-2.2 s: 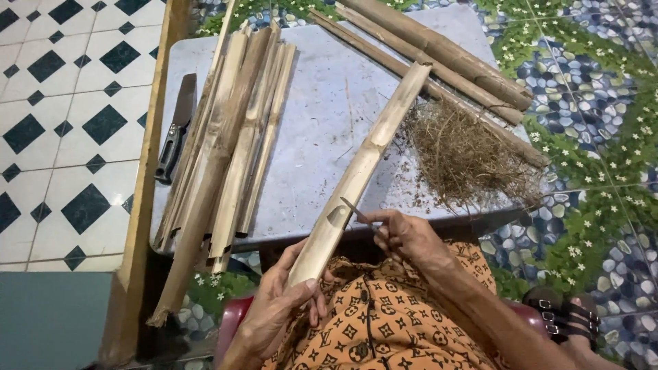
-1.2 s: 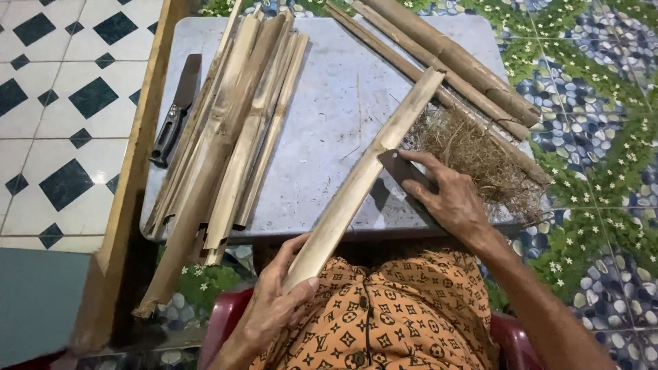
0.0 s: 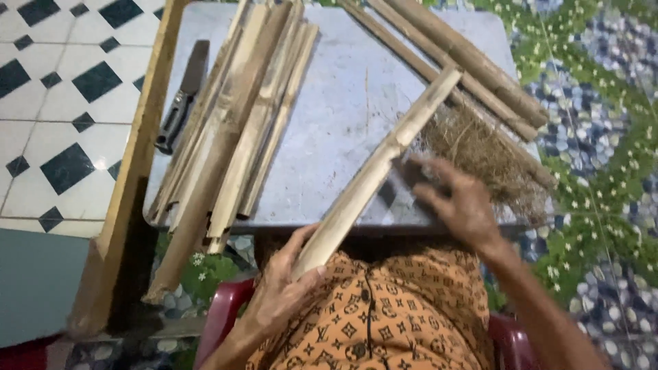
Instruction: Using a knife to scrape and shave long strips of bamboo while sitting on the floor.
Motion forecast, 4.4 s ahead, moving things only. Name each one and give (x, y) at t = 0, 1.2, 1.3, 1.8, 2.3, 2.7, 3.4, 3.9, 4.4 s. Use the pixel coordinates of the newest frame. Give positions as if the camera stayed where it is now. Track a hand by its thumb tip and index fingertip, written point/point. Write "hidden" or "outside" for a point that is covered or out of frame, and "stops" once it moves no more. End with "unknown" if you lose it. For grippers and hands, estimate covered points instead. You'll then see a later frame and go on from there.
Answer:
dark-bladed knife with long wooden handle: (434, 195) (427, 206) (437, 198) (434, 196) (420, 207) (414, 204) (416, 198) (416, 197) (415, 188)
left hand: (327, 273)/(325, 225) (323, 271)/(324, 221) (325, 273)/(326, 221) (320, 270)/(323, 218) (326, 269)/(325, 222) (328, 268)/(321, 219) (335, 269)/(329, 220) (331, 265)/(332, 221) (326, 262)/(326, 210)
right hand: (417, 195)/(414, 157) (411, 213)/(403, 178) (421, 198)/(419, 162) (417, 193)/(416, 160) (407, 204)/(405, 171) (396, 202)/(394, 169) (398, 192)/(401, 159) (397, 192)/(398, 159) (397, 184)/(401, 149)

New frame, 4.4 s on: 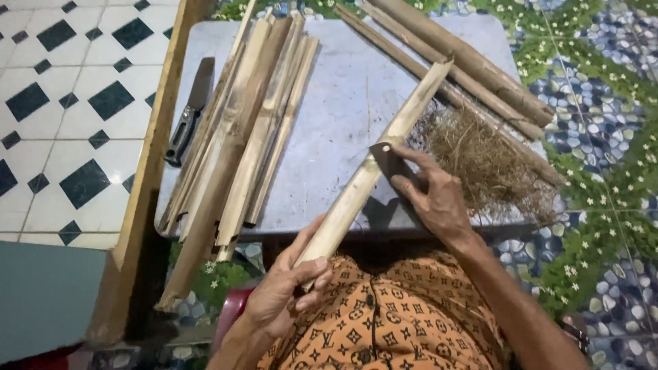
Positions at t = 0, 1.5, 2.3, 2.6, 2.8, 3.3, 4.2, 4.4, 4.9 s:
split bamboo strip: (372, 168) (378, 166) (380, 167) (382, 166) (382, 170) (387, 169) (464, 188) (529, 141) (493, 16)
dark-bladed knife with long wooden handle: (411, 187) (396, 214) (409, 239) (411, 228) (424, 208) (423, 228) (577, 220) outside (569, 108)
left hand: (326, 264)/(324, 213) (317, 250)/(335, 223) (335, 266)/(327, 222) (334, 265)/(328, 224) (335, 270)/(329, 227) (333, 272)/(326, 229) (286, 283)/(301, 250) (305, 219)/(314, 216) (330, 167)/(335, 134)
right hand: (393, 184)/(395, 149) (382, 209)/(376, 175) (395, 235)/(386, 207) (397, 225)/(387, 192) (406, 211)/(399, 182) (405, 231)/(399, 197) (595, 160)/(566, 172) outside (527, 21)/outside

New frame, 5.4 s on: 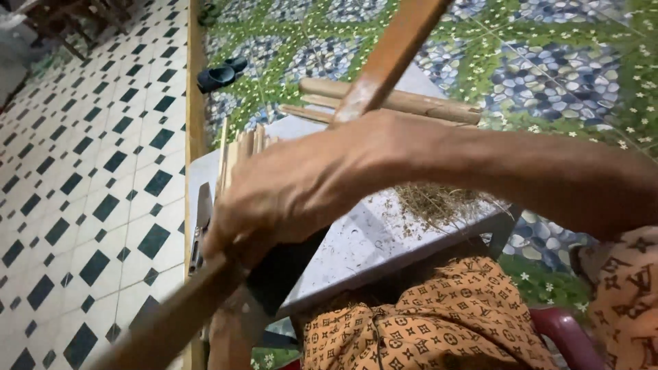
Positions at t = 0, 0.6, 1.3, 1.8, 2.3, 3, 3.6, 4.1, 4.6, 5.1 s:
split bamboo strip: (200, 293) (337, 219) (314, 257) (322, 253) (325, 244) (320, 269) stops
dark-bladed knife with long wooden handle: (355, 108) (364, 219) (445, 252) (438, 263) (435, 258) (377, 271) (377, 278) (377, 249) (384, 244) (383, 264)
left hand: (277, 221)/(291, 200) (326, 237)/(336, 213) (310, 295)/(311, 263) (319, 312)/(323, 272) (320, 309)/(327, 273) (318, 310)/(317, 268) (325, 314)/(321, 268) (325, 315)/(328, 271) (325, 316)/(319, 268) (324, 318)/(315, 268)
right hand: (242, 267)/(258, 280) (325, 297)/(312, 301) (421, 192)/(413, 202) (418, 236)/(410, 212) (423, 214)/(403, 241) (374, 279)/(359, 249) (363, 281)/(347, 252) (363, 262)/(351, 232) (366, 261)/(349, 231) (366, 276)/(350, 249)

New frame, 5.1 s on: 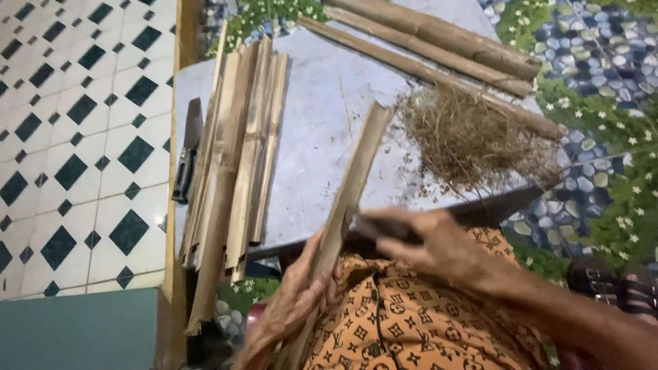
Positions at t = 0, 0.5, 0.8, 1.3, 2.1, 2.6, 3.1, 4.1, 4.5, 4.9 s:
split bamboo strip: (337, 224) (342, 232) (344, 236) (340, 228) (335, 228) (332, 228) (333, 231) (327, 203) (333, 198) (346, 189)
dark-bladed knife with long wooden handle: (406, 232) (423, 194) (432, 167) (404, 206) (401, 184) (400, 225) (412, 194) (395, 206) (383, 232) (382, 236)
left hand: (330, 276)/(327, 223) (333, 279)/(333, 230) (333, 285)/(336, 237) (334, 271)/(332, 222) (328, 276)/(331, 222) (322, 275)/(324, 219) (323, 276)/(328, 227) (328, 228)/(333, 203) (340, 232)/(341, 201) (327, 230)/(351, 205)
right hand: (384, 242)/(370, 210) (398, 208)/(388, 171) (410, 174)/(405, 141) (380, 219)/(367, 186) (380, 188)/(370, 155) (377, 230)/(362, 198) (388, 207)/(375, 175) (400, 208)/(383, 185) (378, 246)/(371, 202) (368, 253)/(360, 218)

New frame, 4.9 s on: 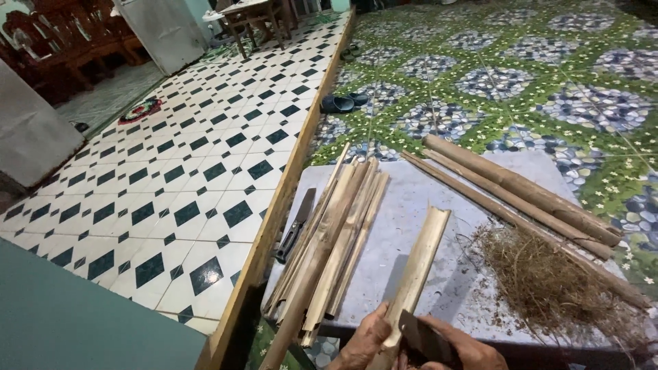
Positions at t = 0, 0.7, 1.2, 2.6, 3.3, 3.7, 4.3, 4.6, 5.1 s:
split bamboo strip: (409, 290) (394, 289) (380, 282) (393, 308) (416, 294) (415, 299) (411, 319) (416, 317) (414, 329)
dark-bladed knife with long wooden handle: (437, 347) (416, 365) (414, 362) outside outside (506, 355) (477, 324) (495, 316) (508, 332)
left hand: (387, 322)/(408, 307) (376, 345)/(384, 313) (368, 335)/(368, 306) (387, 342)/(393, 313) (390, 336)/(404, 315) (392, 342)/(395, 317) (400, 344)/(409, 322) (404, 350)/(414, 328) (404, 362)/(417, 342)
right hand: (420, 361)/(417, 322) outside/(422, 332) outside/(422, 365) (439, 369)/(418, 349) (465, 365)/(441, 352) (488, 341)/(468, 323) (477, 336)/(480, 336) (487, 323)/(491, 325) (496, 325)/(484, 313)

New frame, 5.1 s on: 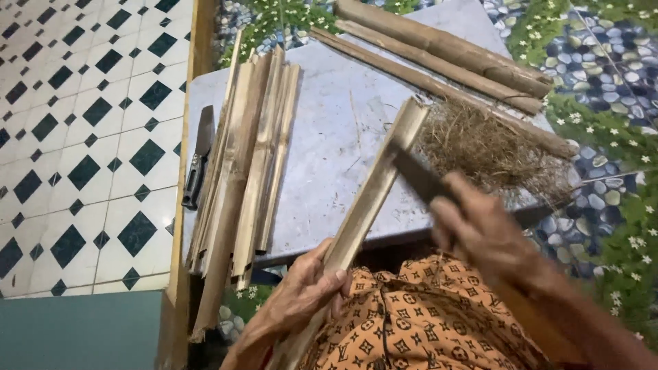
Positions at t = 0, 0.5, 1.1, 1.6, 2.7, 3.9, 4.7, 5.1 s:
split bamboo strip: (352, 231) (356, 251) (355, 257) (338, 257) (342, 250) (335, 249) (338, 261) (340, 233)
dark-bladed knife with long wooden handle: (447, 206) (428, 275) (436, 274) (433, 271) (437, 249) (482, 179) (469, 219) (421, 280)
left hand: (344, 269)/(358, 242) (335, 306)/(352, 270) (325, 317)/(342, 276) (320, 304)/(327, 279) (320, 302)/(332, 271) (317, 305)/(325, 273) (308, 339)/(328, 307) (328, 289)/(332, 253)
right hand: (434, 202)/(422, 192) (410, 252)/(382, 239) (414, 247)/(393, 254) (411, 245)/(386, 236) (415, 218)/(394, 210) (459, 158)/(448, 155) (446, 186)/(423, 192) (394, 249)/(372, 247)

